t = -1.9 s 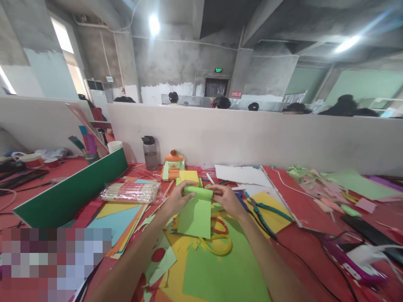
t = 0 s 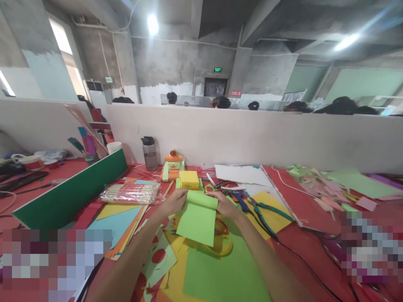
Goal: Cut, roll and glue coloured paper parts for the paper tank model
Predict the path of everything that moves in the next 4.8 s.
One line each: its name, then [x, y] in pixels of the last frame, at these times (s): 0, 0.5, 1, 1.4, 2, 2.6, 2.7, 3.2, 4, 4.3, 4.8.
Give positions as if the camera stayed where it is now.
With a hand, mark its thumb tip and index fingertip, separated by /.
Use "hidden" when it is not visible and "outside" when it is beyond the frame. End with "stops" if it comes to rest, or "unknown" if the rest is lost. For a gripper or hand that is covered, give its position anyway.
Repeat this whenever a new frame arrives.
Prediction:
light green rolled paper: [198, 215] [204, 219] [203, 223] [202, 220] [200, 207] [199, 210] [200, 210] [199, 213] [202, 203] [201, 207] [200, 209]
left hand: [193, 197]/[188, 204] [195, 203]/[195, 206] [194, 210]/[196, 211] [193, 208]/[196, 208] [193, 197]/[193, 201] [191, 201]/[189, 206] [190, 202]/[189, 206] [190, 201]/[192, 203] [191, 193]/[190, 201] [191, 189]/[186, 198] [190, 197]/[187, 200]
right hand: [205, 204]/[200, 199] [205, 204]/[201, 204] [204, 211]/[199, 204] [204, 210]/[200, 202] [207, 198]/[205, 197] [207, 201]/[205, 199] [207, 201]/[206, 199] [206, 201]/[208, 203] [211, 196]/[212, 197] [210, 199]/[212, 200] [208, 200]/[211, 200]

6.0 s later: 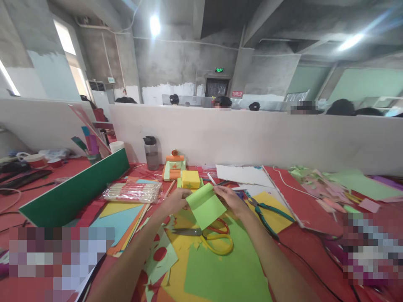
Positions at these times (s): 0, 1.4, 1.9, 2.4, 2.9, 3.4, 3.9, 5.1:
light green rolled paper: [205, 205] [207, 216] [205, 218] [205, 219] [205, 219] [205, 219] [208, 224] [211, 218]
left hand: [187, 205]/[196, 202] [185, 211]/[196, 213] [183, 213]/[195, 215] [183, 214]/[196, 217] [184, 216]/[197, 218] [186, 215]/[195, 216] [187, 222]/[192, 226] [189, 216]/[197, 216]
right hand: [213, 188]/[209, 190] [211, 201]/[210, 198] [209, 202]/[208, 200] [209, 201]/[208, 203] [208, 201]/[207, 203] [209, 202]/[208, 204] [209, 204]/[209, 204] [211, 200]/[210, 201]

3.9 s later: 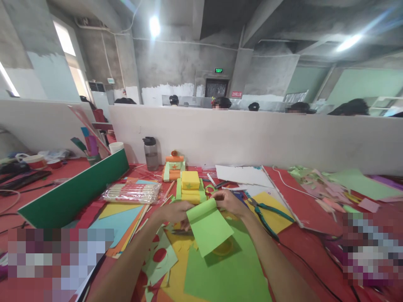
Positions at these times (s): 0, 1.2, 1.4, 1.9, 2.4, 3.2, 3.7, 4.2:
light green rolled paper: [208, 224] [211, 219] [210, 220] [212, 222] [190, 178] [183, 172] [178, 168] [172, 166]
scissors with red and yellow handles: [222, 248] [222, 248] [222, 248] [222, 248] [222, 248] [206, 233] [208, 230] [192, 205]
left hand: [187, 223]/[191, 226] [189, 216]/[197, 216] [189, 217]/[196, 217] [193, 218]/[194, 222] [180, 192]/[181, 193] [176, 185]/[177, 183] [173, 182]/[173, 178] [172, 180]/[170, 179]
right hand: [209, 205]/[209, 204] [211, 201]/[210, 201] [211, 201]/[210, 202] [212, 198]/[211, 201] [219, 185]/[218, 187] [217, 244]/[205, 224] [217, 235]/[206, 220] [189, 209]/[186, 204]

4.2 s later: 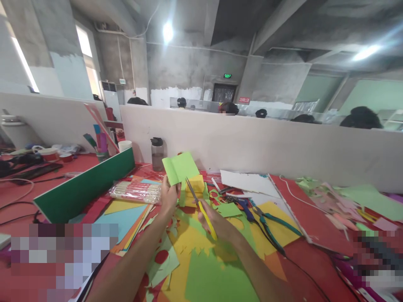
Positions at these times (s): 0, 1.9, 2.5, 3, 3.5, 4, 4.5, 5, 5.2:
light green rolled paper: [179, 168] [190, 173] [193, 174] [194, 174] [195, 174] [196, 176] [198, 179] stops
left hand: [178, 182]/[176, 181] [187, 186]/[186, 182] [190, 187]/[189, 183] [191, 188]/[190, 182] [191, 189]/[190, 181] [191, 191]/[191, 182] [195, 194]/[193, 184] stops

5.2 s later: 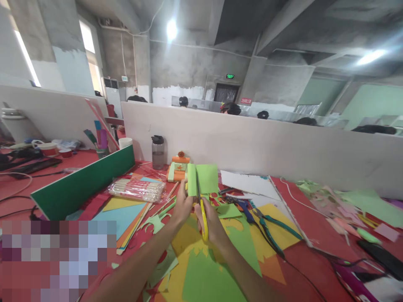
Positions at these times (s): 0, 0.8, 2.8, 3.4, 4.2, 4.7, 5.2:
light green rolled paper: [198, 180] [200, 181] [201, 185] [203, 188] [205, 190] [184, 175] [199, 185]
scissors with red and yellow handles: [202, 207] [205, 207] [214, 207] [218, 205] [224, 204] [231, 213] [237, 240]
left hand: [196, 195]/[195, 185] [197, 199]/[198, 184] [203, 204]/[204, 191] [207, 205]/[206, 192] [207, 207]/[209, 195] [189, 191]/[186, 185] [197, 201]/[201, 191]
right hand: [193, 206]/[193, 206] [195, 205]/[195, 206] [200, 201]/[200, 201] [204, 197]/[204, 201] [207, 196]/[207, 198] [219, 215]/[218, 207] [218, 208]/[215, 204]

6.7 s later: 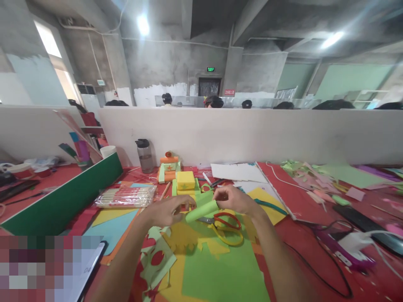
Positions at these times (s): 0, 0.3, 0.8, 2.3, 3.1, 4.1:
light green rolled paper: [202, 211] [205, 212] hidden [197, 191] [197, 196] [190, 189]
left hand: [185, 216]/[195, 207] [206, 202]/[202, 196] [200, 205]/[203, 196] [187, 195]/[183, 186] [192, 202]/[192, 199] [182, 195]/[184, 193]
right hand: [215, 205]/[214, 205] [208, 201]/[205, 202] [206, 197]/[206, 199] [206, 195]/[201, 191] [207, 199]/[202, 198] [224, 184]/[222, 185]

